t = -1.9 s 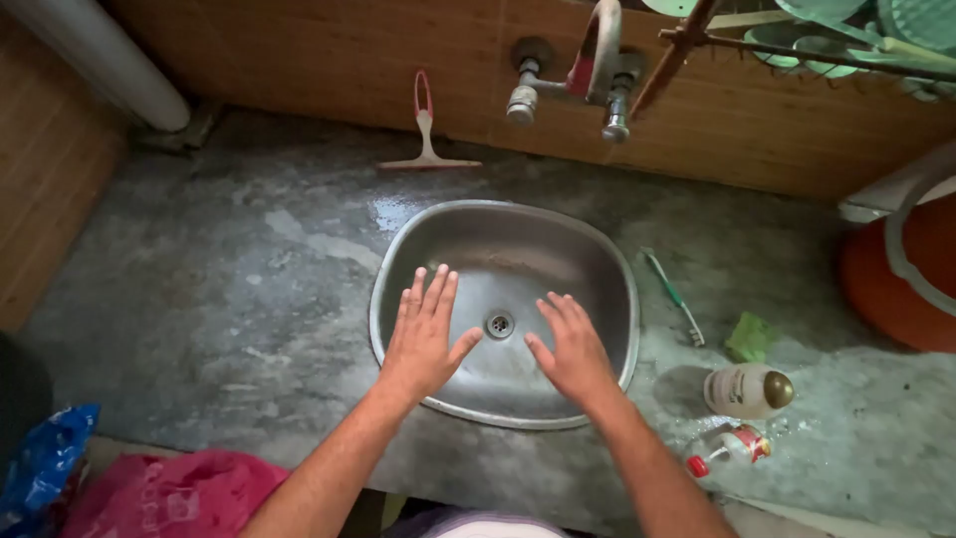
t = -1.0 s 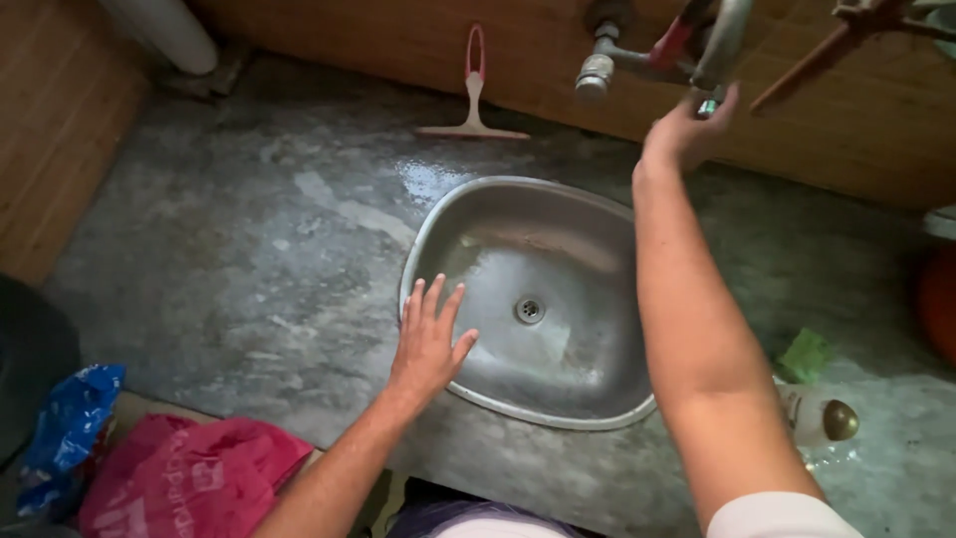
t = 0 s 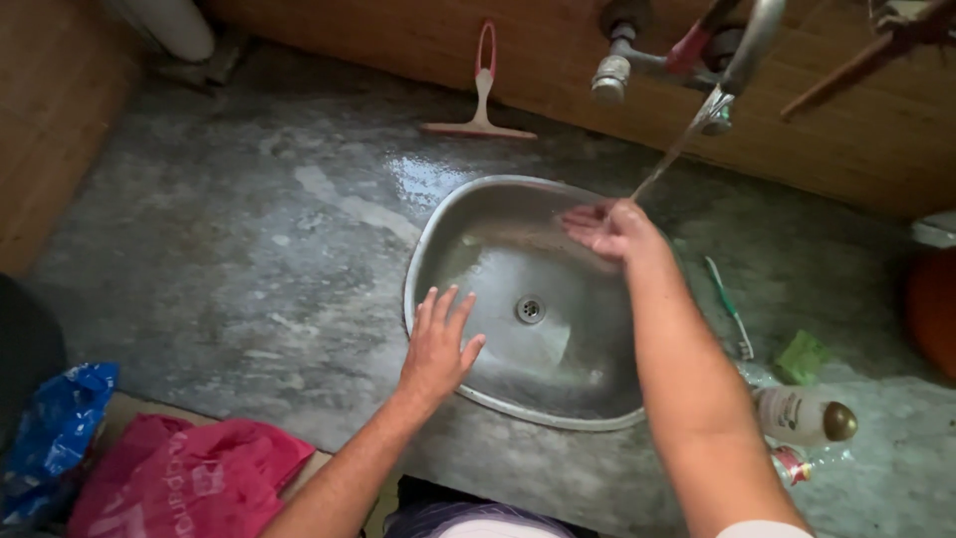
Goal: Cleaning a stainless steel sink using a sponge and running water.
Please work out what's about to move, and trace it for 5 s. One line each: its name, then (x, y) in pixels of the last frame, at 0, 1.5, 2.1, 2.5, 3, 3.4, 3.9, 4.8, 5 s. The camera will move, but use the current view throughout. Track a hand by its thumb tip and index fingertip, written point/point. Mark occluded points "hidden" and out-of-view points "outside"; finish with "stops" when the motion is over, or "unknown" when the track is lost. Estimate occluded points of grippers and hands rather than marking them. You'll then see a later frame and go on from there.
left hand: (482, 341)/(473, 297) (411, 321)/(412, 312) (416, 314)/(412, 311) (516, 281)/(508, 271) (616, 174)/(623, 194) (638, 229)/(638, 248) (526, 320)/(514, 321) (420, 309)/(414, 291) (423, 309)/(415, 288)
right hand: (603, 205)/(578, 210) (637, 199)/(617, 196) (569, 257)/(550, 263) (608, 242)/(597, 241) (672, 227)/(653, 228) (676, 244)/(661, 243) (635, 171)/(622, 174) (540, 228)/(526, 240) (630, 200)/(623, 198)

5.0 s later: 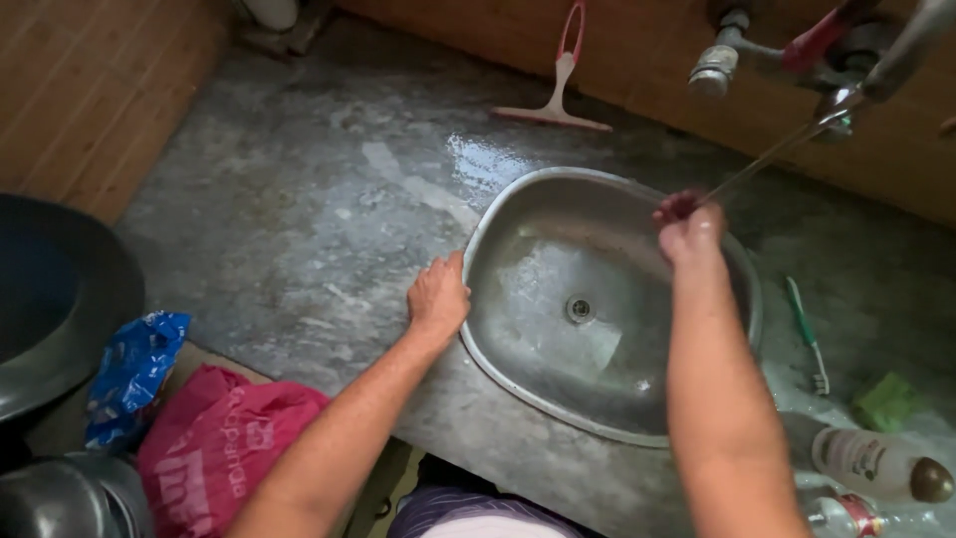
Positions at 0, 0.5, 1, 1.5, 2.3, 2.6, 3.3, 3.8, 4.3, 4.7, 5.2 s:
green sponge: (884, 402) (884, 402) (884, 402) (884, 402) (884, 402) (870, 375) (645, 213) (653, 216) (642, 215) (656, 223) (665, 224)
left hand: (463, 292)/(457, 269) (453, 294)/(451, 272) (506, 277)/(495, 255) (650, 202)/(648, 211) (637, 308)/(627, 311) (620, 315)/(611, 320) (637, 211)/(623, 193) (638, 220)/(649, 206) (654, 218)/(643, 222) (669, 211)/(660, 221) (668, 236)/(666, 209)
right hand: (697, 198)/(689, 195) (680, 205)/(674, 207) (678, 176)/(670, 178) (698, 303)/(696, 298) (857, 373)/(898, 358) (879, 370)/(902, 360) (690, 173)/(670, 177) (682, 176)/(668, 185) (674, 180)/(660, 189) (687, 177)/(669, 184) (691, 181)/(671, 187)

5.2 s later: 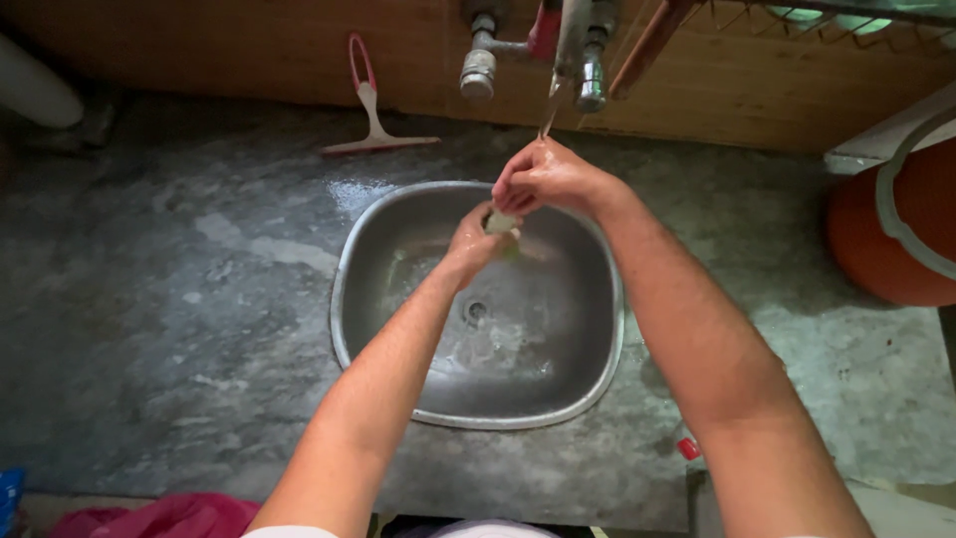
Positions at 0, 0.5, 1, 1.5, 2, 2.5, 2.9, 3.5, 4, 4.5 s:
green sponge: (503, 232) (504, 227) (450, 270) (421, 298) (448, 296) (490, 255) (508, 263) (503, 243) (471, 237) (417, 294)
left hand: (522, 237)/(514, 212) (515, 225)/(506, 208) (448, 266)/(442, 245) (417, 309)/(418, 279) (433, 322)/(430, 289) (359, 312)/(367, 307) (356, 310)/(363, 310) (361, 314)/(364, 314) (359, 313)/(357, 315) (356, 320)/(351, 322)
right hand: (514, 187)/(499, 196) (551, 152)/(543, 156) (608, 90)/(599, 101) (618, 85)/(582, 102) (453, 289)/(466, 283) (490, 262)/(493, 263) (501, 270)/(505, 280) (503, 261)/(512, 256) (468, 244)/(472, 243) (415, 305)/(410, 296)

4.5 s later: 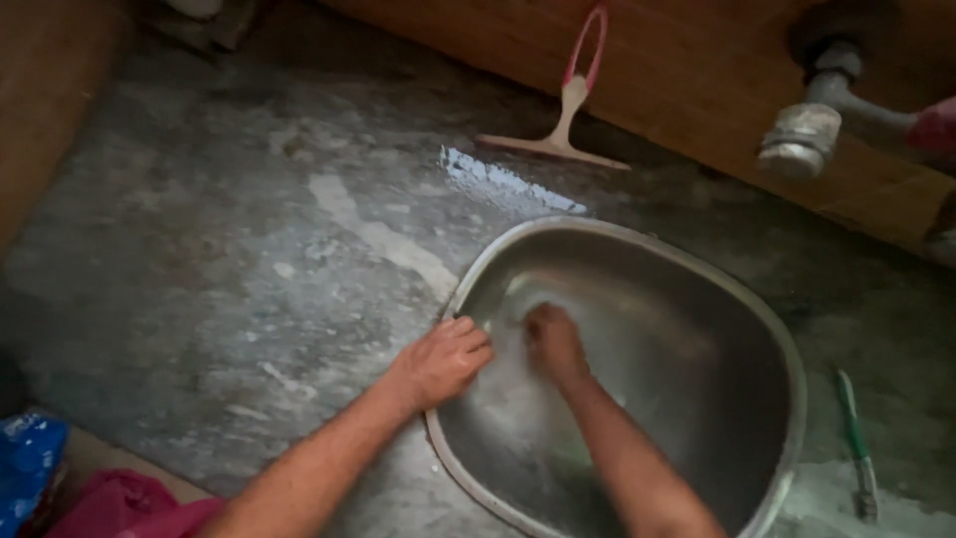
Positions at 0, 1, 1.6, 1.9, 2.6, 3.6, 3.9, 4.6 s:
green sponge: (535, 321) (499, 315) (501, 286) (502, 280) (505, 264) (499, 293) (521, 262) (504, 268)
right hand: (528, 334)/(526, 321) (492, 317)/(484, 321) (500, 295)/(504, 280) (474, 349)/(463, 347) (508, 264)/(506, 268) (497, 298)/(499, 294) (524, 264)/(527, 259) (500, 271)/(511, 262)

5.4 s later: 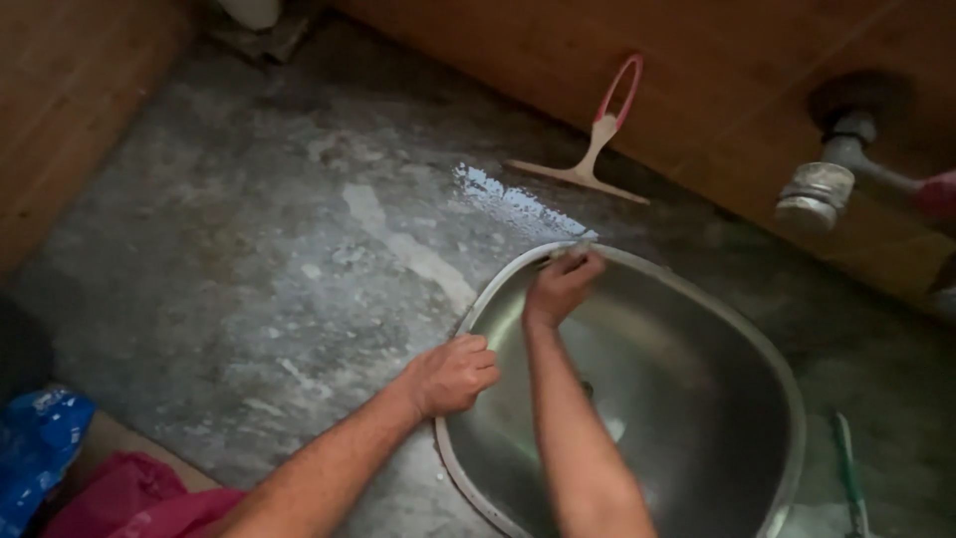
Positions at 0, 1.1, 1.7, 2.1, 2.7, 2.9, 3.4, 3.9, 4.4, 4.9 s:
green sponge: (569, 256) (534, 364) (541, 403) (569, 388) (572, 401) (576, 389) (602, 396) (613, 395) (559, 423) (494, 451)
left hand: (494, 377)/(484, 381) (487, 384)/(479, 388) (488, 380)/(481, 387) (490, 382)/(480, 388) (488, 376)/(478, 384) (491, 373)/(480, 384) (492, 376)/(483, 386) (494, 376)/(484, 383) (493, 371)/(485, 382) (445, 414)/(470, 345)
right hand: (575, 252)/(583, 247) (531, 367)/(533, 367) (532, 403)/(536, 404) (555, 380)/(558, 372) (551, 416)/(551, 405) (565, 385)/(577, 379) (592, 391)/(598, 389) (597, 384)/(605, 378) (544, 429)/(545, 424) (487, 458)/(483, 432)

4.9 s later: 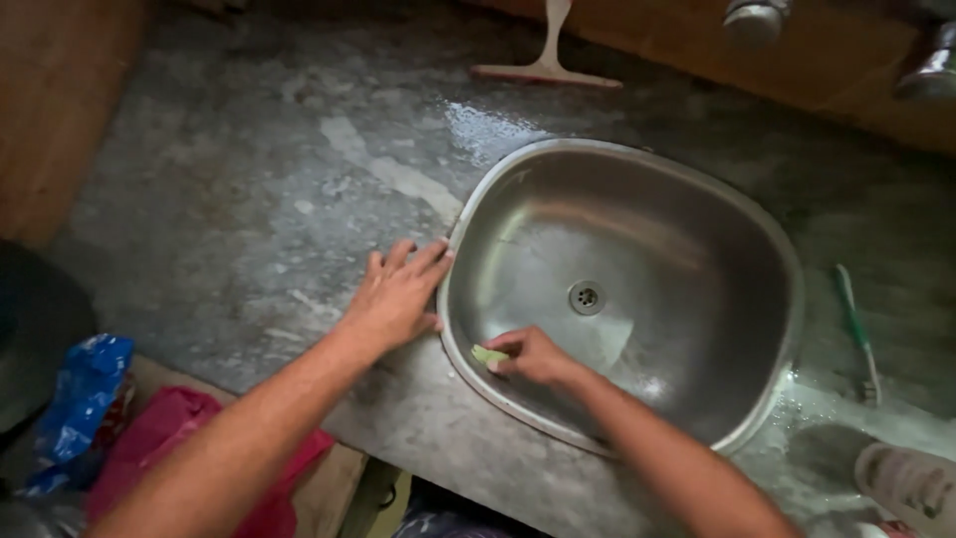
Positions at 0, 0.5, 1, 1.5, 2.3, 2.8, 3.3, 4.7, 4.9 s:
green sponge: (490, 357) (460, 346) (459, 337) (457, 297) (626, 294) (626, 294) (626, 294) (648, 266) (643, 266)
shiny chrome tap knob: (929, 75) (929, 75) (929, 75) (929, 75) (929, 75) (939, 64) (933, 44) (919, 66) (919, 66)
left hand: (435, 327)/(448, 259) (433, 339)/(448, 263) (435, 339)/(443, 246) (436, 338)/(443, 253) (430, 338)/(445, 255) (433, 315)/(442, 264) (431, 304)/(441, 265) (423, 323)/(437, 259) (422, 314)/(437, 260)
right hand: (493, 373)/(487, 351) (459, 351)/(460, 341) (460, 343)/(459, 332) (457, 300)/(459, 292) (679, 258)/(688, 249) outside/(951, 46) outside/(936, 54) (636, 244)/(643, 233) (632, 245)/(618, 239)

